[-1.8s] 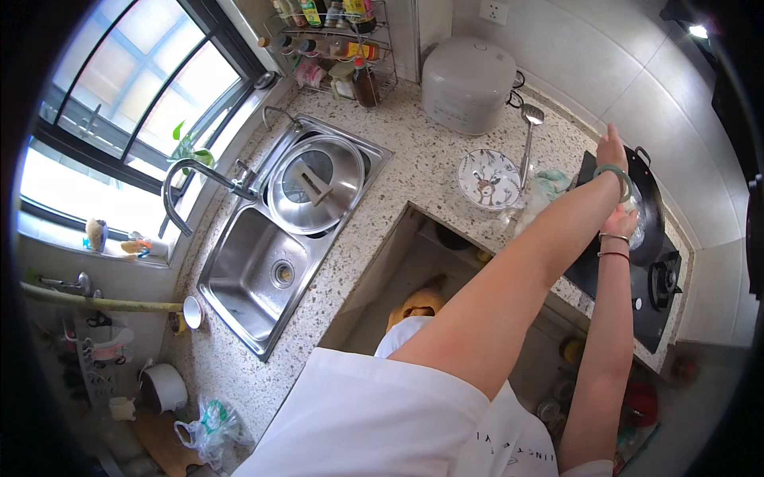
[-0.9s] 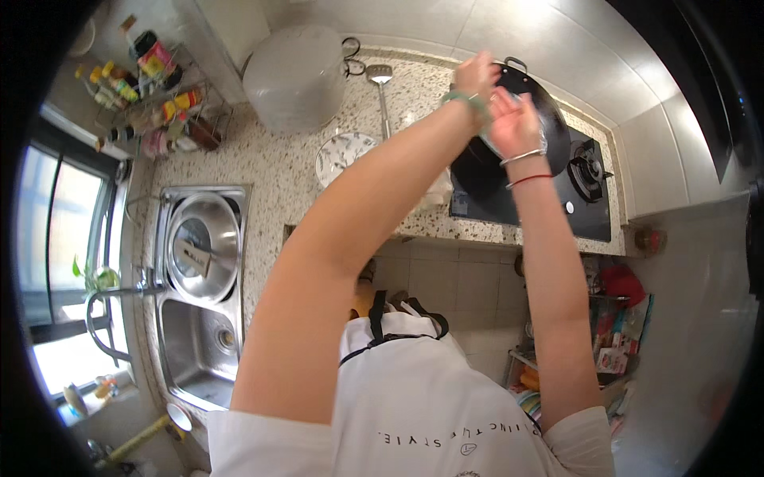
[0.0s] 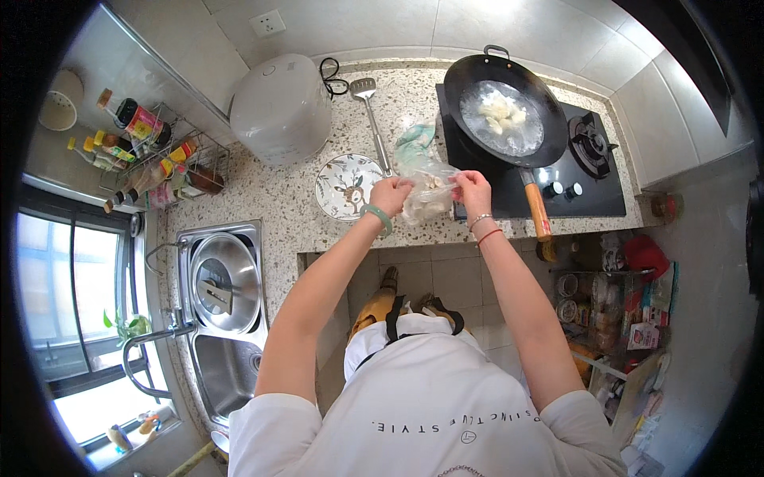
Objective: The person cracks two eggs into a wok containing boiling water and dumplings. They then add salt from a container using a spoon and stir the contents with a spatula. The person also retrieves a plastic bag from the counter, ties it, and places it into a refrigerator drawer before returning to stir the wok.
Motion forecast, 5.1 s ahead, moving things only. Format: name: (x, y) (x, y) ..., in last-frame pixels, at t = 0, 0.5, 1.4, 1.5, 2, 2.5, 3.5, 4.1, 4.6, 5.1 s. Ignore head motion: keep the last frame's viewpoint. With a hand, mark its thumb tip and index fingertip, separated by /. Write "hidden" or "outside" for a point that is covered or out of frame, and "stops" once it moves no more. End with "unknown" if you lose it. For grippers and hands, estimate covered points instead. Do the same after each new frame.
left hand: (413, 183)/(408, 184) (417, 172)/(423, 173) (415, 183)/(414, 181) (419, 187)/(419, 187) (430, 188)/(426, 183) (402, 191)/(411, 211) (437, 206)/(442, 211) (432, 205)/(432, 211) (431, 207)/(426, 214) (420, 207)/(409, 207)
right hand: (456, 173)/(455, 175) (436, 178)/(437, 169) (445, 201)/(461, 170) (436, 210)/(451, 177) (417, 212)/(420, 200) (429, 200)/(429, 200) (442, 248)/(438, 241) (421, 223)/(410, 229) (425, 235)/(417, 241) (426, 216)/(422, 230)

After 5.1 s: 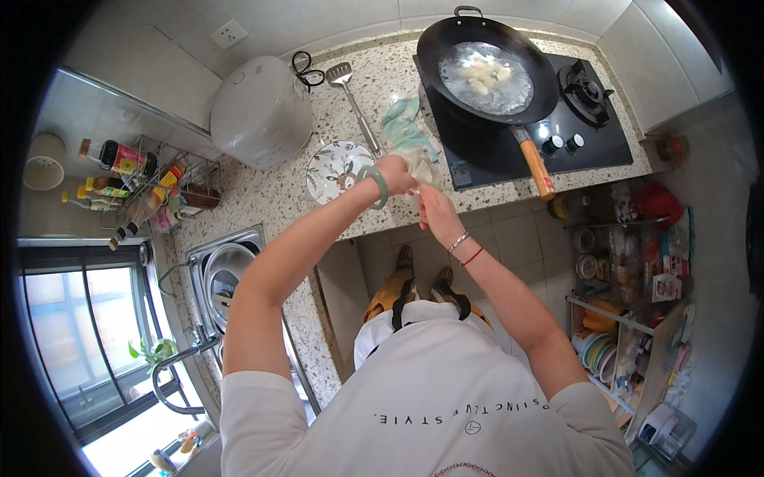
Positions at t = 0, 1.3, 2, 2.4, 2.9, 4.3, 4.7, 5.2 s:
clear plastic bag of dumplings: (417, 169) (423, 199) (422, 197) (416, 198) (412, 200) (420, 196) (417, 191) (422, 203)
left hand: (415, 183)/(404, 185) (412, 188)/(423, 181) (410, 185)/(414, 177) (413, 180)/(408, 178) (412, 186)/(407, 177) (418, 190)/(419, 178) (397, 199)/(392, 202) (398, 192)/(402, 191)
right hand: (421, 191)/(420, 206) (419, 170)/(418, 171) (423, 173)/(423, 177) (418, 182)/(419, 191) (418, 185)/(419, 192) (425, 186)/(430, 190) (428, 179)/(436, 167) (429, 185)/(433, 175)

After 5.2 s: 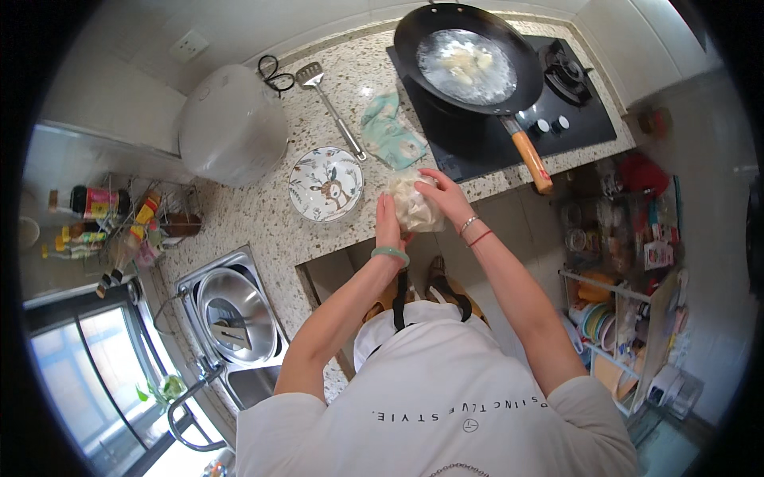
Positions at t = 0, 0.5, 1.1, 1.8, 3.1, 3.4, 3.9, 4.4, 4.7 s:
clear plastic bag of dumplings: (413, 204) (490, 251) (583, 401) (559, 461) outside outside outside outside outside
left hand: (388, 196)/(390, 193) (489, 229)/(482, 217) (607, 387)/(598, 381) (575, 458)/(567, 458) outside outside outside outside outside
right hand: (419, 185)/(421, 173) (514, 254)/(513, 237) (590, 419)/(591, 402) (552, 475)/(554, 468) outside outside outside outside outside

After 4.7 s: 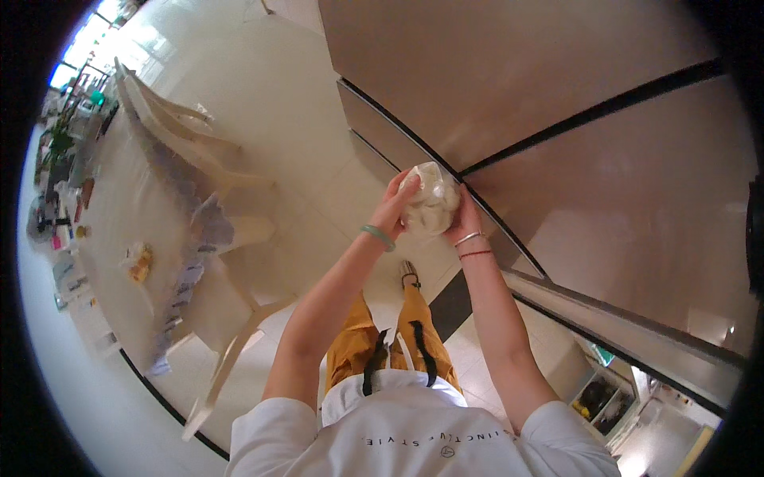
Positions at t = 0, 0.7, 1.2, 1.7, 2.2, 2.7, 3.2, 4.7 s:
clear plastic bag of dumplings: (430, 199) (422, 206) (387, 244) (398, 233) (438, 195) (437, 190) (445, 201) (447, 186)
refrigerator drawer: (415, 153) (444, 182) (420, 204) (423, 204) (423, 204) (423, 204) (423, 204) (426, 212)
left hand: (414, 177)/(413, 173) (407, 178)/(414, 175) (372, 215)/(381, 211) (392, 195)/(401, 190) (459, 174)/(448, 173) (442, 168)/(441, 171) (438, 196)/(432, 183) (403, 213)/(405, 236)
right hand: (463, 184)/(440, 183) (459, 189)/(443, 189) (425, 230)/(407, 227) (425, 236)/(404, 236) (472, 198)/(459, 196) (460, 184)/(450, 180) (462, 187)/(464, 191) (440, 244)/(426, 244)

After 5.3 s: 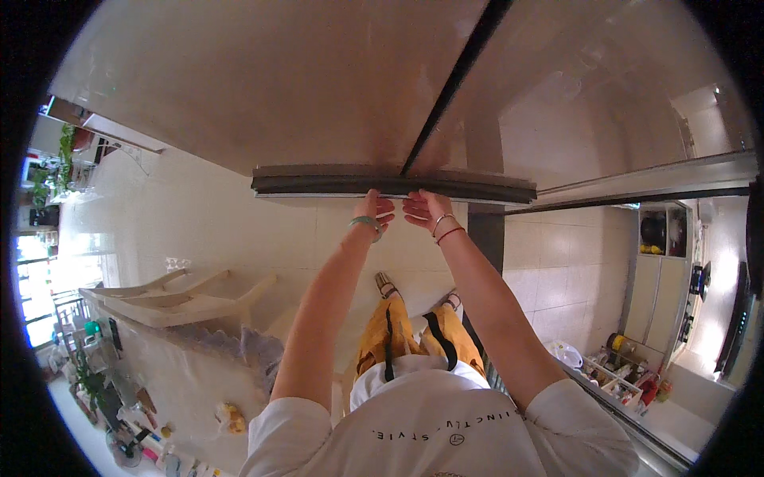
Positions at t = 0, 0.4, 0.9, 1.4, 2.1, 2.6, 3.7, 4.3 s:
left hand: (376, 191)/(387, 203) (373, 174)/(384, 187) (433, 190)/(450, 191) (630, 235)/(640, 238) (684, 250)/(688, 258) (695, 240)/(696, 247) (711, 182)/(710, 183) (721, 229)/(720, 227)
right hand: (422, 188)/(411, 195) (416, 178)/(405, 180) (504, 202)/(483, 196) (647, 284)/(649, 266) (681, 300)/(685, 287) (693, 280)/(695, 269) (708, 206)/(707, 197) (718, 242)/(717, 236)

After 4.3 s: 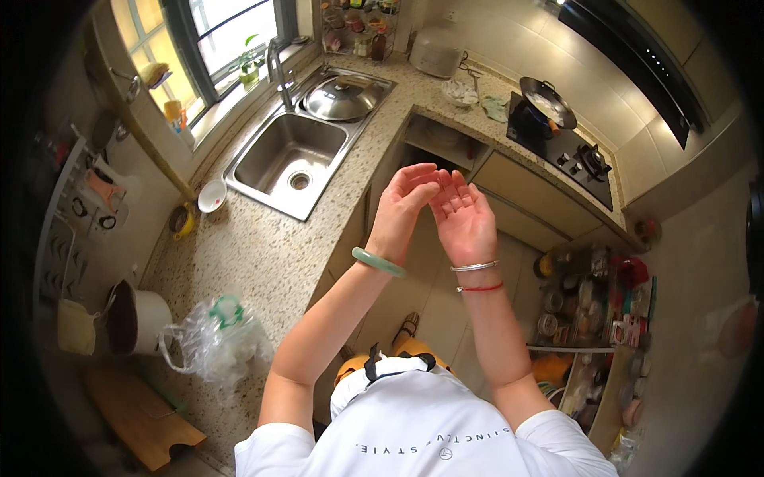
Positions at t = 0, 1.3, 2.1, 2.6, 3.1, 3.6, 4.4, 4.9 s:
metal slotted spatula: (474, 83) (474, 83) (474, 83) (474, 83) (474, 83) (475, 82) (517, 65) (575, 94)
left hand: (433, 185)/(432, 167) (526, 111)/(525, 111) (490, 128)/(489, 119) (490, 125)/(491, 126) (494, 107)/(491, 99) (478, 97)/(471, 94) (516, 80)/(518, 84) (563, 109)/(557, 113)
right hand: (475, 184)/(457, 174) (539, 126)/(528, 121) (493, 126)/(492, 118) (494, 126)/(496, 125) (491, 106)/(490, 105) (474, 107)/(477, 108) (517, 86)/(517, 88) (585, 124)/(587, 124)

